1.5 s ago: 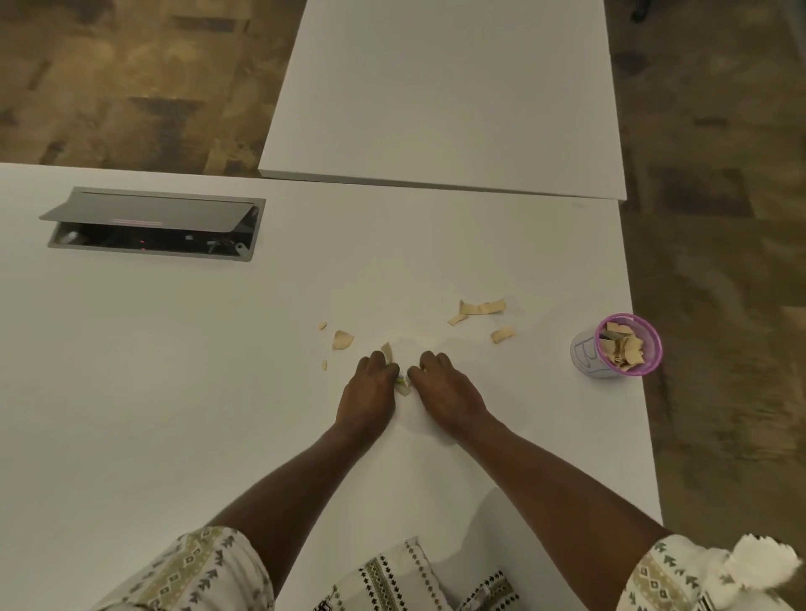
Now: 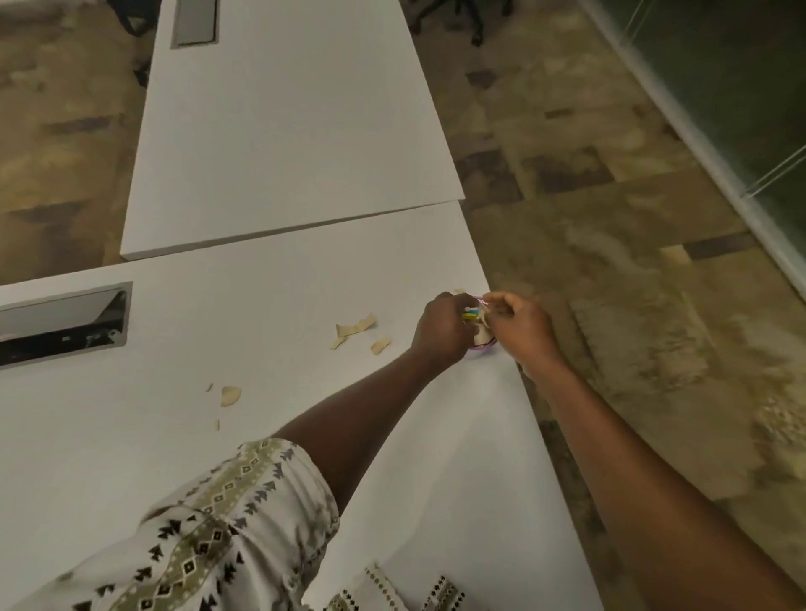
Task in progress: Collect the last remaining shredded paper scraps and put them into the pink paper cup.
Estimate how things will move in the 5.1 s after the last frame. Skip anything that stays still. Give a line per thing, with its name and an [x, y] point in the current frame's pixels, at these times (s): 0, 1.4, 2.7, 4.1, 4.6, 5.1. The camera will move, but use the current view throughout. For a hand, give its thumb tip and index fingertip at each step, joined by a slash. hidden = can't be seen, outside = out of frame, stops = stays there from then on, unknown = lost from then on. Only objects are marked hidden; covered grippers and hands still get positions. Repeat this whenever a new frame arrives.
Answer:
colorful striped paper scraps: [471, 314] hidden [468, 331] stops
long crooked tan paper scrap: [348, 331] [348, 331] [340, 335] [359, 366] [494, 325] [476, 331]
short tan paper strip: [380, 345] [380, 345] hidden [383, 378] hidden hidden
wedge-shaped tan paper scrap: hidden [279, 454] [279, 454] [314, 427] [460, 313] hidden
left hand: [468, 331]/[475, 308] [393, 387]/[379, 353] [236, 407]/[219, 378] [301, 426]/[307, 425] [446, 313]/[456, 306] [440, 325]/[451, 312]
right hand: [488, 315]/[483, 301] [437, 354]/[457, 328] [347, 350]/[349, 315] [372, 381]/[370, 382] [498, 329]/[487, 319] [482, 334]/[474, 310]

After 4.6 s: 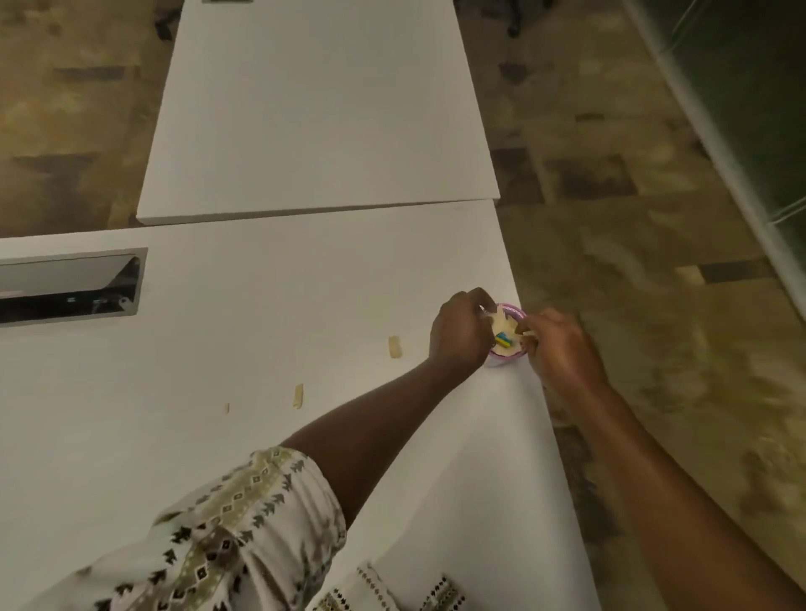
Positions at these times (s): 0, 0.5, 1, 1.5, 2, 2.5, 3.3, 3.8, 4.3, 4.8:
long crooked tan paper scrap: [526, 335] [509, 339] hidden hidden hidden hidden hidden hidden hidden hidden
rectangular tan paper scrap: [394, 346] [394, 346] [394, 346] [320, 364] [334, 380] [350, 396] [429, 407] [431, 414] [444, 393] [526, 325]
left hand: [482, 319]/[493, 313] [474, 330]/[485, 317] [315, 414]/[312, 396] [230, 423]/[235, 416] [225, 427]/[236, 418] [232, 420]/[236, 412] [261, 431]/[255, 420] [246, 426]/[248, 431] [265, 419]/[265, 415] [472, 315]/[475, 325]
right hand: [533, 340]/[522, 328] [516, 344]/[510, 318] [403, 371]/[405, 343] [328, 400]/[329, 357] [322, 426]/[308, 431] [359, 395]/[358, 399] [433, 395]/[434, 399] [436, 405]/[437, 408] [449, 383]/[449, 384] [523, 320]/[520, 321]

